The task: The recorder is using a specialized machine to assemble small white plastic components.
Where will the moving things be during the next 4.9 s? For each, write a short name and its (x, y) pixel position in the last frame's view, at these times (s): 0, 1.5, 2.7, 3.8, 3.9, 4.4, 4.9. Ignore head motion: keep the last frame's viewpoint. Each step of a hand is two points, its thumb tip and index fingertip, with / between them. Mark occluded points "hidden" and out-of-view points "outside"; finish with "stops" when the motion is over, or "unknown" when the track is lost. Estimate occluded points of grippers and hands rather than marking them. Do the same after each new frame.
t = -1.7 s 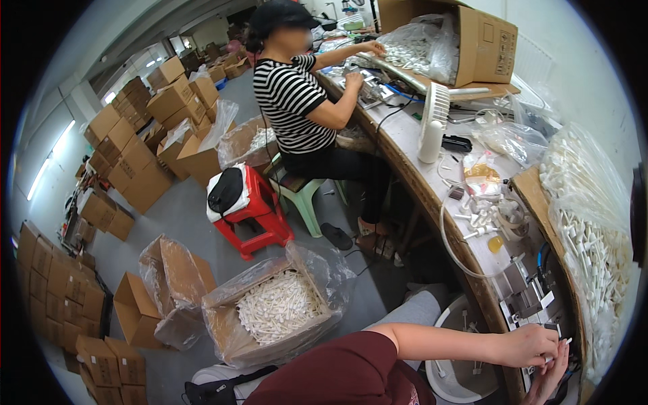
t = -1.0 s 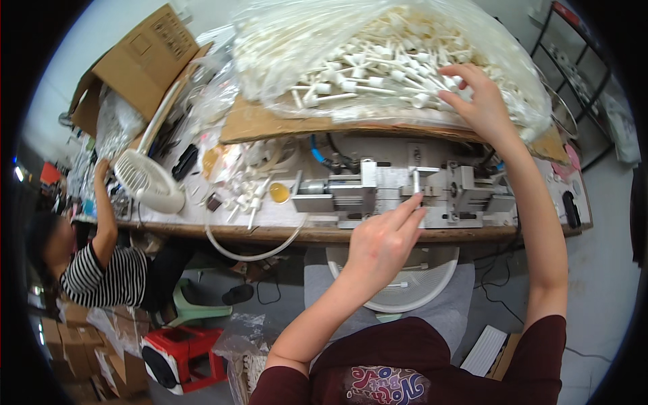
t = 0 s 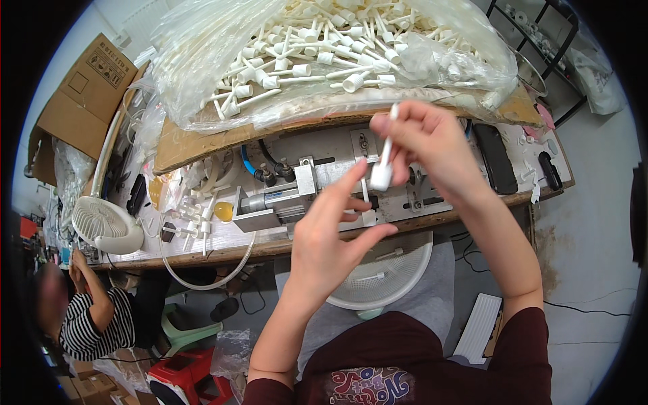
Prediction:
white plastic applicator cap: (385, 157) (363, 182) hidden hidden hidden hidden hidden
white plastic applicator cap: hidden (355, 79) (362, 186) hidden hidden hidden hidden
white plastic applicator cap: hidden hidden (384, 112) (367, 200) (367, 200) hidden hidden
white plastic applicator cap: hidden hidden hidden (256, 89) (253, 90) (297, 150) (359, 206)
left hand: (382, 224)/(377, 192) (361, 92)/(353, 72) (368, 230)/(371, 209) (237, 112)/(233, 103) (237, 97)/(234, 92) (316, 178)/(297, 162) (363, 236)/(365, 216)
right hand: (376, 121)/(385, 137) (380, 231)/(379, 218) (395, 127)/(382, 103) (351, 115)/(359, 96) (323, 48)/(338, 29) (307, 68)/(306, 45) (362, 73)/(353, 31)

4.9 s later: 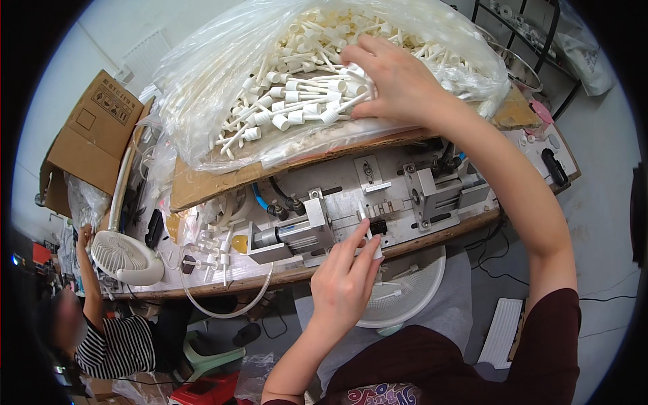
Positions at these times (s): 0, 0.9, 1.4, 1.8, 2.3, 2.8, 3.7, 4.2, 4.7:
white plastic applicator cap: hidden (400, 210) (371, 212) (374, 220) hidden hidden hidden hidden hidden
white plastic applicator cap: hidden (437, 180) (434, 213) (414, 232) (371, 212) (374, 225) hidden hidden hidden
white plastic applicator cap: hidden (363, 121) (363, 121) (363, 121) (349, 108) (412, 181) (370, 206) (377, 227) hidden
white plastic applicator cap: hidden hidden hidden hidden hidden hidden (304, 125) (361, 224) (371, 208)
left hand: (375, 258)/(375, 240) (390, 250)/(383, 214) (377, 253)/(381, 236) (407, 272)/(405, 242) (382, 253)/(379, 236) (360, 211)/(342, 188) (312, 146)/(299, 131) (369, 261)/(369, 235) (378, 250)/(381, 233)
right hand: (359, 101)/(345, 61) (403, 209)/(399, 204) (420, 230)/(421, 188) (399, 259)/(411, 207) (350, 117)/(367, 108) (416, 209)/(409, 170) (384, 252)/(381, 238) (384, 106)/(393, 89) (381, 123)/(391, 109)

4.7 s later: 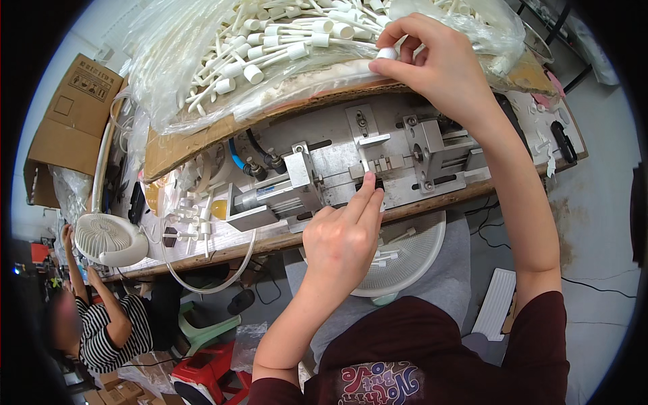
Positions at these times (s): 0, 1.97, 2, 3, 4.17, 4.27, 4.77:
white plastic applicator cap: hidden (385, 18) (395, 19) (367, 163) hidden hidden hidden
white plastic applicator cap: hidden (330, 57) (330, 57) (337, 61) (367, 191) (367, 197) hidden
white plastic applicator cap: hidden hidden hidden hidden (312, 161) (343, 186) (365, 165)
left hand: (374, 214)/(377, 195) (372, 219)/(375, 200) (372, 218)/(375, 200) (375, 213)/(378, 194) (340, 197)/(322, 168) (358, 221)/(349, 192) (375, 215)/(377, 194)
right hand: (377, 66)/(389, 52) (377, 35)/(373, 19) (383, 38)/(378, 22) (335, 76)/(339, 59) (374, 207)/(373, 183) (360, 154)/(367, 121) (312, 76)/(340, 56)

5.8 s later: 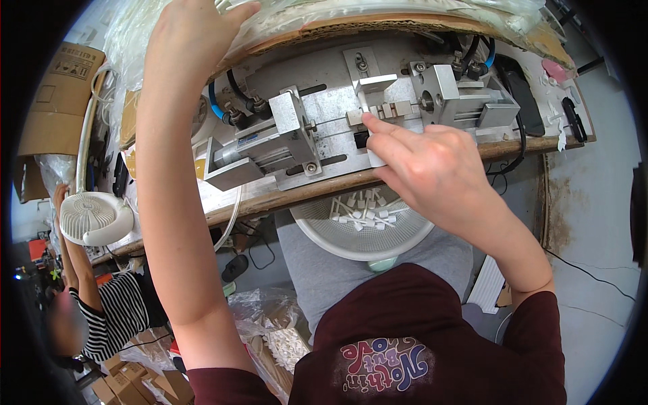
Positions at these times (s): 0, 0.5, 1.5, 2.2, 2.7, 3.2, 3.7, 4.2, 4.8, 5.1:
white plastic applicator cap: (366, 109) (365, 191) hidden hidden hidden hidden hidden hidden hidden hidden
white plastic applicator cap: hidden hidden outside (424, 97) (364, 113) (372, 143) hidden hidden hidden hidden
white plastic applicator cap: hidden hidden hidden hidden hidden (350, 107) (361, 110) (372, 149) hidden hidden
white plastic applicator cap: hidden hidden hidden hidden hidden hidden outside (383, 133) (370, 132) hidden
white plastic applicator cap: hidden hidden hidden hidden hidden hidden hidden hidden (327, 42) (366, 135)
left hand: (249, 11)/outside (240, 16)/(235, 4) (372, 180)/(377, 153) (365, 122)/(359, 89) (395, 0)/outside (355, 159)/(362, 120) (371, 172)/(375, 148) outside (333, 96)/(336, 55) (368, 181)/(375, 152)
right hand: (384, 167)/(387, 151) outside outside (427, 153)/(431, 118) (384, 171)/(378, 154) (387, 41)/(401, 19) (372, 5)/outside (401, 174)/(395, 155) (379, 143)/(389, 121) (335, 1)/outside

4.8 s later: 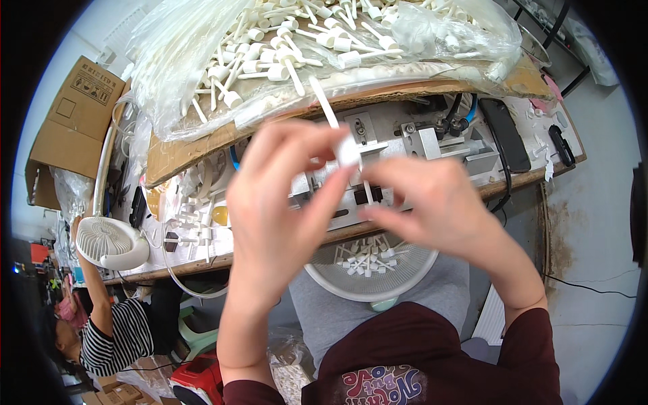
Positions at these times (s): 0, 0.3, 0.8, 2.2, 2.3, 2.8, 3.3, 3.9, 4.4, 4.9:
white plastic applicator cap: (334, 124) (366, 193) (366, 195) hidden hidden hidden hidden hidden hidden hidden
white plastic applicator cap: (362, 59) (353, 56) (378, 146) hidden hidden hidden hidden hidden hidden hidden
white plastic applicator cap: hidden hidden (363, 60) (367, 71) (377, 98) (368, 185) (367, 186) hidden hidden hidden
white plastic applicator cap: hidden hidden hidden hidden hidden (346, 211) (355, 262) (369, 316) (377, 322) hidden
left hand: (339, 167)/(341, 135) (368, 231)/(373, 208) (353, 189)/(353, 165) (373, 221)/(375, 202) (373, 221)/(374, 202) (360, 247)/(351, 225) (364, 305)/(350, 276) (355, 296)/(345, 318) (367, 306)/(352, 317) (232, 94)/(229, 80)
right hand: (376, 202)/(384, 183) (340, 74)/(367, 49) (389, 182)/(390, 157) (356, 85)/(371, 70) (376, 124)/(383, 101) (392, 229)/(386, 214) (379, 234)/(375, 214) (388, 319)/(387, 306) (391, 324)/(395, 313) (336, 77)/(342, 64)

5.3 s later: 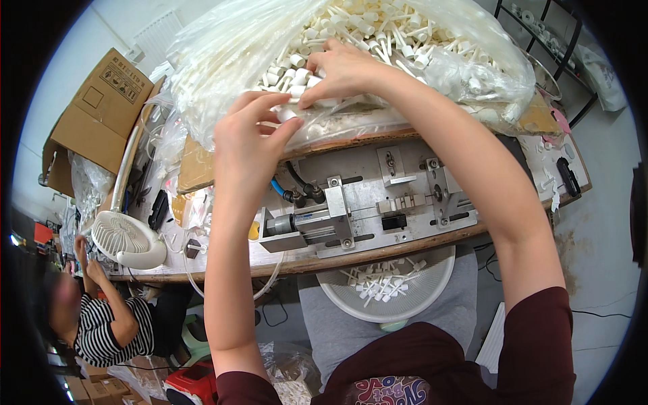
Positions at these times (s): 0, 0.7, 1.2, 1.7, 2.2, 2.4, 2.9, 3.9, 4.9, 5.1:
white plastic applicator cap: (289, 95) (392, 212) (390, 205) (385, 254) hidden hidden hidden hidden hidden hidden
white plastic applicator cap: hidden (362, 102) (436, 162) (390, 209) (396, 218) (396, 218) hidden hidden hidden hidden
white plastic applicator cap: hidden (306, 109) (306, 109) (304, 108) (335, 169) (388, 225) (388, 204) hidden hidden hidden
white plastic applicator cap: hidden hidden (379, 102) (379, 102) (379, 102) (371, 101) (395, 137) (396, 217) hidden hidden
white plastic applicator cap: hidden hidden (338, 99) (338, 99) (338, 99) (338, 99) (338, 99) (336, 155) (392, 206) (397, 250)
pair of white plastic applicator caps: hidden hidden hidden hidden hidden hidden hidden (391, 103) (381, 98) (383, 156)
left hand: (296, 121)/(289, 103) (397, 252)/(398, 234) (398, 249)/(400, 231) (291, 110)/(295, 93) (345, 191)/(334, 169) (390, 263)/(390, 234) (398, 250)/(398, 230) (343, 174)/(341, 154) (399, 247)/(397, 225) (361, 214)/(362, 188)
right hand: (305, 102)/(314, 68) (382, 97)/(381, 91) (427, 198)/(425, 164) (407, 252)/(404, 239) (402, 197)/(406, 178) (369, 113)/(385, 99) (393, 151)/(397, 128) (400, 235)/(398, 216) (390, 102)/(383, 93) (400, 157)/(385, 136)

